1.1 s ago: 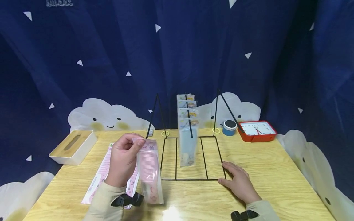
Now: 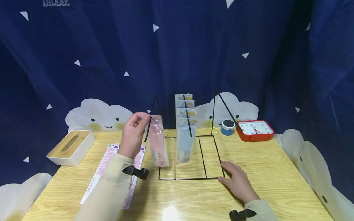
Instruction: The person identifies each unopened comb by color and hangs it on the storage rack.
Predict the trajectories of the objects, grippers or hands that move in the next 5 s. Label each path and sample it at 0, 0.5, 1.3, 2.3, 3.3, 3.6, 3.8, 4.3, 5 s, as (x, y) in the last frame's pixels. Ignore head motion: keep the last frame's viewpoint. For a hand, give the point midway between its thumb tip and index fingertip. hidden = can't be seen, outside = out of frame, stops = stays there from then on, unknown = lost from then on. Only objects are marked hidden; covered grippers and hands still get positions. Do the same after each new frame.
pink packaged comb: (158, 141) (159, 132) (160, 122) (159, 119) stops
pink packaged comb: (134, 180) (134, 180) (134, 180) (134, 180) (133, 178) (134, 177) (139, 179) (145, 177) (150, 174)
left hand: (150, 116) (153, 106) (155, 97) (141, 134) (143, 145) (143, 138) (143, 137) (143, 141) (143, 137)

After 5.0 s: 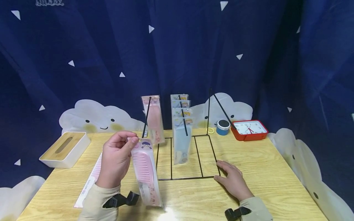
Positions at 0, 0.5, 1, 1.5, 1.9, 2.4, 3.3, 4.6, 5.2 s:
pink packaged comb: (146, 172) (150, 159) (152, 144) (155, 128) (155, 125) stops
pink packaged comb: hidden hidden hidden hidden (116, 179) (116, 179) (116, 179) (133, 185) (143, 178)
left hand: (139, 137) (143, 127) (146, 114) (149, 103) (147, 103) (131, 115) (125, 149) (140, 151) (139, 144)

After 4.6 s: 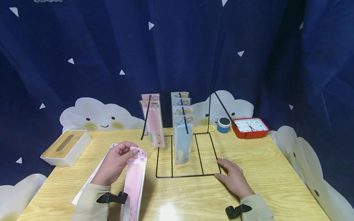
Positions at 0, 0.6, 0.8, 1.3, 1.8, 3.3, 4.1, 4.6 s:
pink packaged comb: (134, 184) (144, 177) (144, 177) (147, 168) (152, 150) (153, 131) stops
pink packaged comb: (92, 176) (92, 176) (92, 176) (92, 176) (92, 176) (92, 176) (92, 176) (114, 164)
left hand: (140, 149) (140, 142) (140, 139) (142, 134) (145, 123) (135, 115) (117, 135) (117, 147)

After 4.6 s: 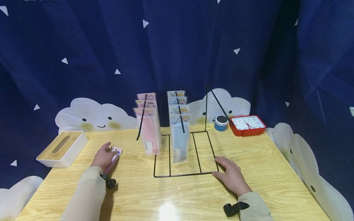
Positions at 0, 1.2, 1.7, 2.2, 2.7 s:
pink packaged comb: (110, 165) (111, 173) (118, 179) (129, 183) (138, 177)
left hand: (114, 147) (120, 148) (128, 144) (132, 144) (135, 136)

